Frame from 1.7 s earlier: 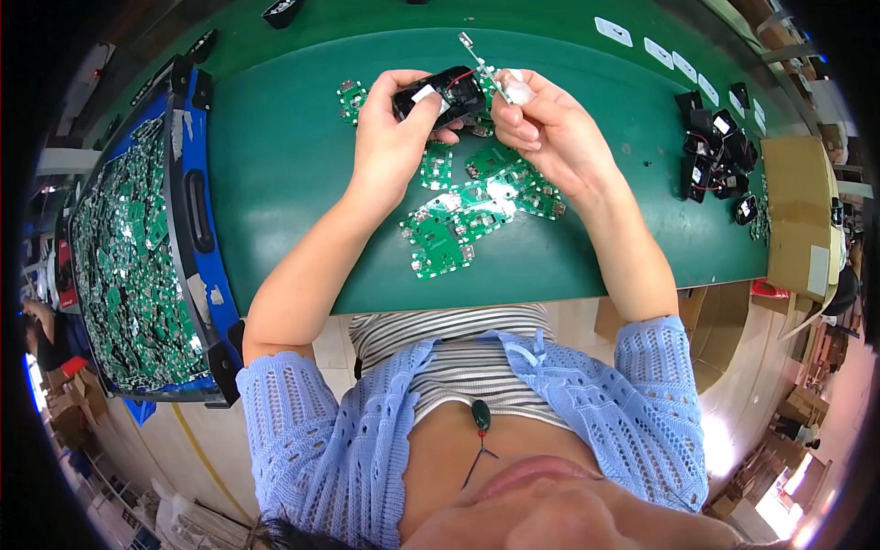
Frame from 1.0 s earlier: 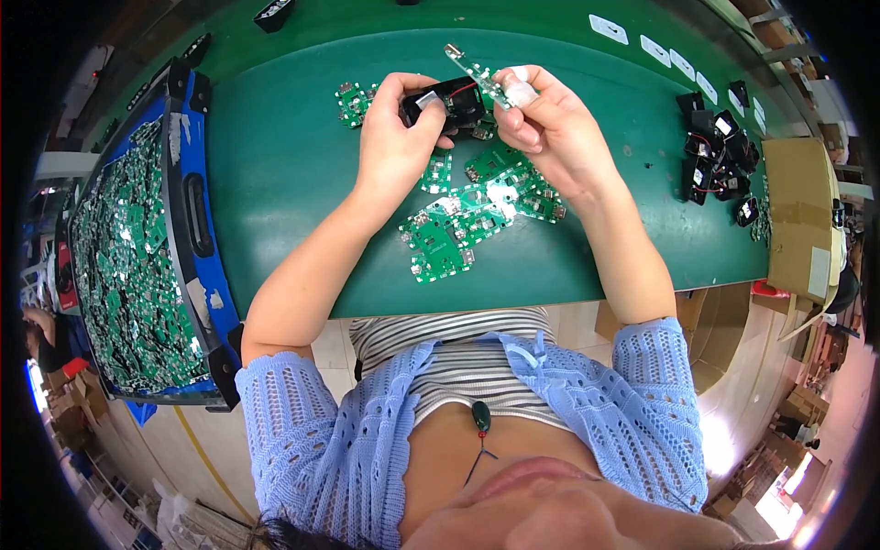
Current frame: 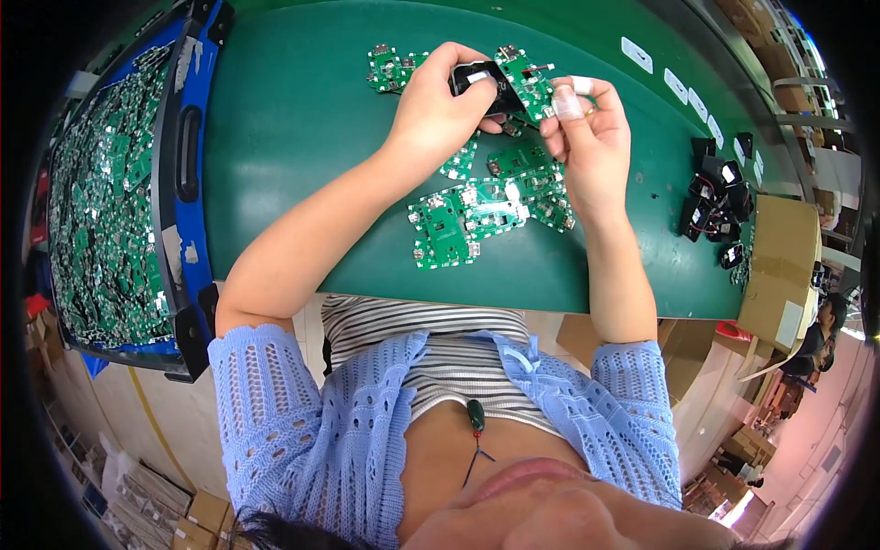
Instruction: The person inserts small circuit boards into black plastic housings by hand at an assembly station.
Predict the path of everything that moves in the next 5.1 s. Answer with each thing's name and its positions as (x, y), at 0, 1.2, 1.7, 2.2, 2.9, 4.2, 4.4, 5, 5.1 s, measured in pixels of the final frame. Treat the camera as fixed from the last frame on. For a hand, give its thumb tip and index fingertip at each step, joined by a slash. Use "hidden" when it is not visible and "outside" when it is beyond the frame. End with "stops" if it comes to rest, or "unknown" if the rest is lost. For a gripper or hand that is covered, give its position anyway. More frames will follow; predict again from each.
black plastic housing: (487, 88) (482, 104) (477, 108) (477, 102) (479, 101) (470, 99) (471, 99) (486, 112) (479, 109)
small green circuit board: (528, 82) (513, 112) (513, 117) (503, 112) (507, 107) stops
left hand: (495, 76)/(491, 70) (518, 101)/(519, 88) (514, 104)/(513, 93) (500, 89)/(510, 75) (508, 96)/(515, 63) (502, 97)/(502, 73) (503, 99)/(504, 69) (514, 106)/(530, 76) (504, 106)/(516, 76)
right hand: (559, 89)/(554, 86) (532, 109)/(543, 108) (527, 116)/(533, 107) (530, 121)/(535, 111) (524, 119)/(530, 112) (522, 128)/(528, 120) (521, 127)/(531, 124) (522, 142)/(529, 136) (523, 136)/(529, 133)

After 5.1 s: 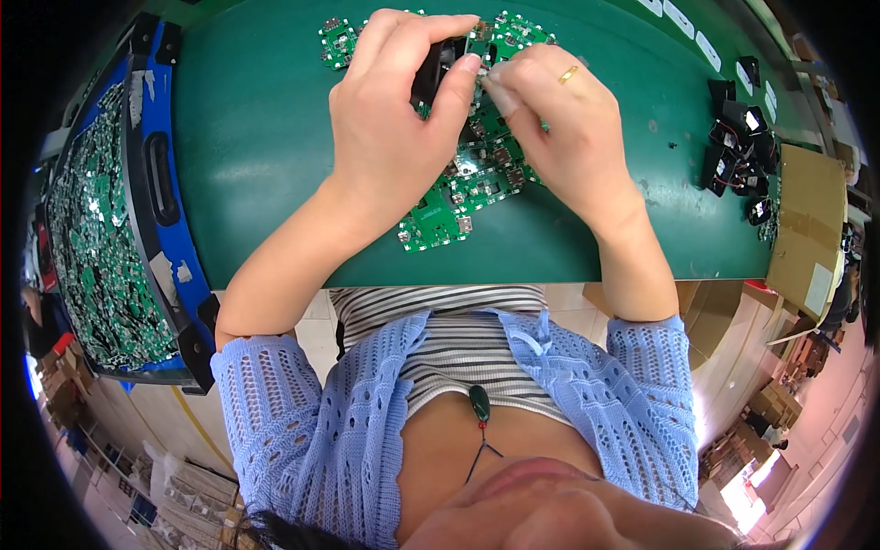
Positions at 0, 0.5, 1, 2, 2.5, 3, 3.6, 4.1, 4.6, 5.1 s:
black plastic housing: (440, 69) (459, 75) (458, 65) (458, 51) (464, 51) (467, 31) outside outside stops
small green circuit board: (480, 63) (491, 59) (480, 51) (449, 85) (486, 54) (465, 32) outside outside stops
black plastic housing: hidden hidden hidden (725, 94) (725, 94) (725, 94) (725, 99) (660, 49) (471, 57) (447, 52)
left hand: (470, 60)/(477, 23) (485, 70)/(492, 39) (455, 62)/(455, 14) (455, 63)/(449, 33) (443, 42)/(458, 26) (455, 39)/(443, 18) outside outside (430, 47)/(454, 26) (419, 41)/(432, 17)
right hand: (502, 89)/(506, 86) (495, 73)/(514, 67) (522, 57)/(538, 20) (484, 102)/(475, 85) (510, 76)/(514, 63) (484, 76)/(494, 54) (724, 95)/(750, 108) (657, 75)/(672, 75) (504, 54)/(531, 2) (500, 19)/outside

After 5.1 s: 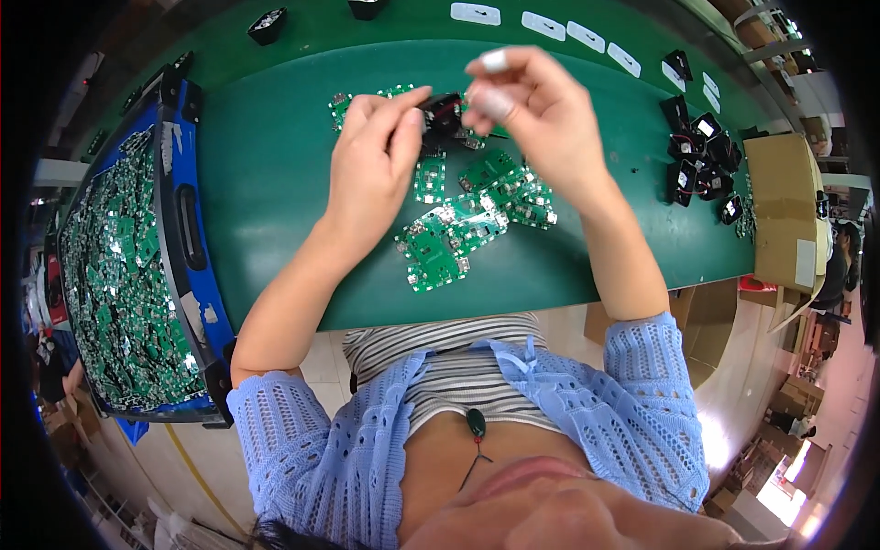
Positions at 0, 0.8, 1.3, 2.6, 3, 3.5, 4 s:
black plastic housing: (440, 121) (439, 146) (433, 135) (435, 161) (432, 135) (428, 133) (423, 131)
small green circuit board: (491, 103) (483, 110) (453, 94) (451, 120) (509, 83) (464, 108) (440, 121)
left hand: (417, 113)/(426, 91) (424, 128)/(443, 110) (426, 118)/(451, 106) (435, 138)/(446, 140) (419, 116)/(431, 121) unknown
right hand: (479, 90)/(478, 68) (513, 107)/(518, 96) (467, 109)/(461, 95) (486, 111)/(483, 107) (532, 97)/(532, 87) (504, 112)/(495, 109) (471, 123)/(482, 120)

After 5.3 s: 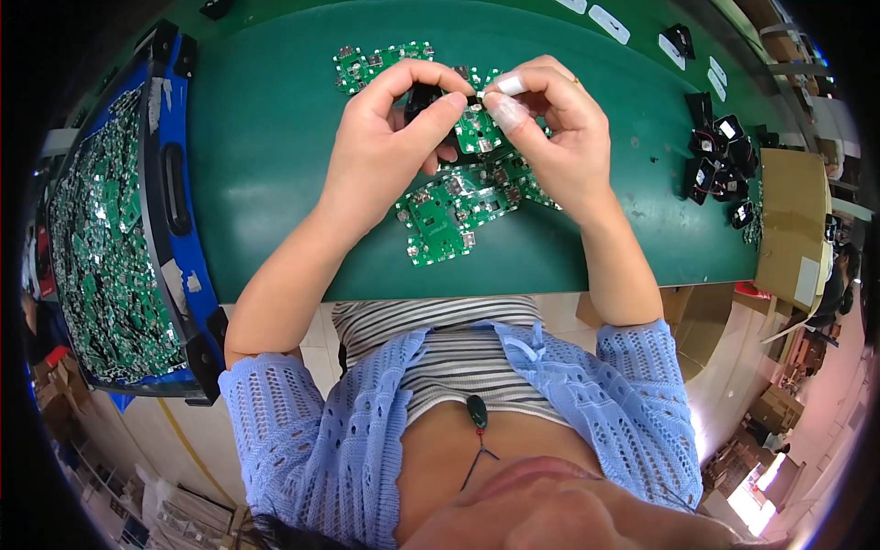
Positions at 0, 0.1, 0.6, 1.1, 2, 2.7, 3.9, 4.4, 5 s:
black plastic housing: (433, 104) (429, 104) (424, 100) (431, 106) (429, 95) (448, 118) (466, 91) (449, 87) outside
small green circuit board: (477, 121) (475, 116) (464, 99) (470, 107) (464, 88) (453, 119) (475, 82) (451, 83) outside
left hand: (461, 95)/(465, 92) (458, 99)/(462, 86) (453, 100)/(449, 57) (456, 106)/(468, 66) (463, 78)/(454, 48) (450, 87)/(455, 74) (459, 99)/(457, 61) (430, 88)/(429, 59) outside
right hand: (492, 100)/(500, 91) (495, 104)/(504, 93) (502, 116)/(496, 100) (500, 120)/(492, 107) (494, 91)/(505, 66) (496, 111)/(517, 83) (482, 100)/(488, 86) (448, 117)/(452, 69) outside

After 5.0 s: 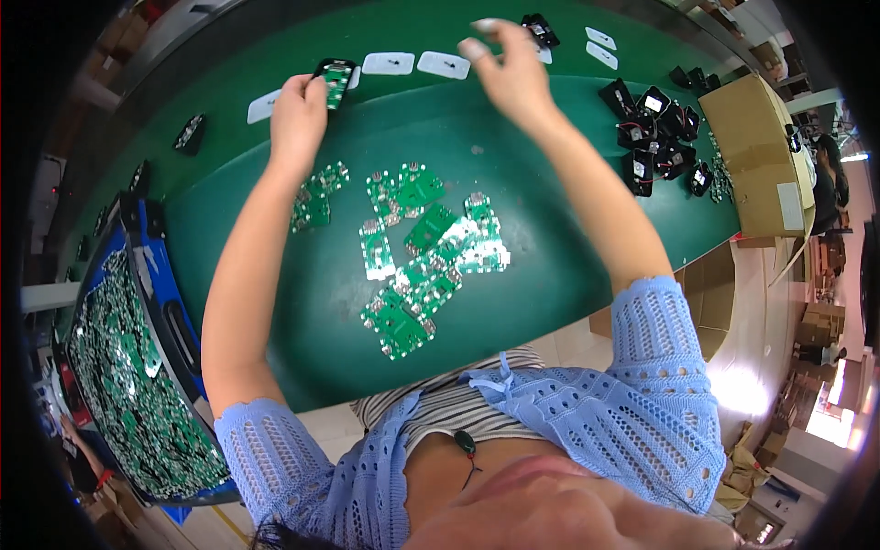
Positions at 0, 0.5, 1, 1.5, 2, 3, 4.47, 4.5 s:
black plastic housing: (334, 82) (310, 91) (287, 101) stops
small green circuit board: (334, 84) (316, 84) (301, 84) stops
black plastic housing: (539, 30) (450, 36) (369, 189) (318, 203) (342, 218) (350, 224) (330, 242) (332, 243)
small green circuit board: (421, 184) (421, 184) (421, 184) (407, 174) (377, 187) (378, 191) (381, 224) (383, 225)
left hand: (318, 75)/(320, 78) (356, 26)/(362, 40) (353, 173)/(362, 160) (310, 184)/(321, 177) (342, 191)/(348, 186) (386, 181)/(378, 179) (379, 198)/(380, 192) (378, 198)/(379, 192)
right hand: (463, 49)/(487, 17) (456, 56)/(451, 29) (429, 129)/(423, 117) (440, 177)/(434, 154) (408, 165)/(408, 134) (393, 176)/(386, 166) (394, 191)/(394, 180) (394, 191)/(394, 181)

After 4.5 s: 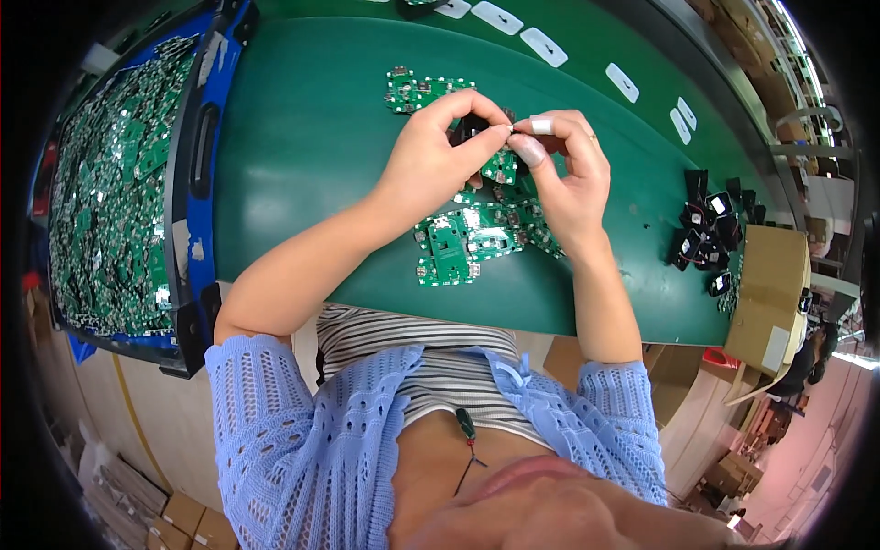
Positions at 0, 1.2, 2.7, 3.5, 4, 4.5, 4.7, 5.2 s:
black plastic housing: (472, 133) hidden (490, 116) (494, 125) (502, 132) (507, 133) (495, 126) (509, 131)
small green circuit board: (500, 154) (507, 131) (496, 131) (492, 149) (526, 130) (511, 133) stops
right hand: (519, 135)/(526, 126) (524, 152)/(535, 143) (523, 147)/(543, 111) (512, 161)/(512, 138) (540, 137)/(546, 128) (525, 147)/(529, 132) (530, 148)/(534, 130) (524, 158)/(523, 136)

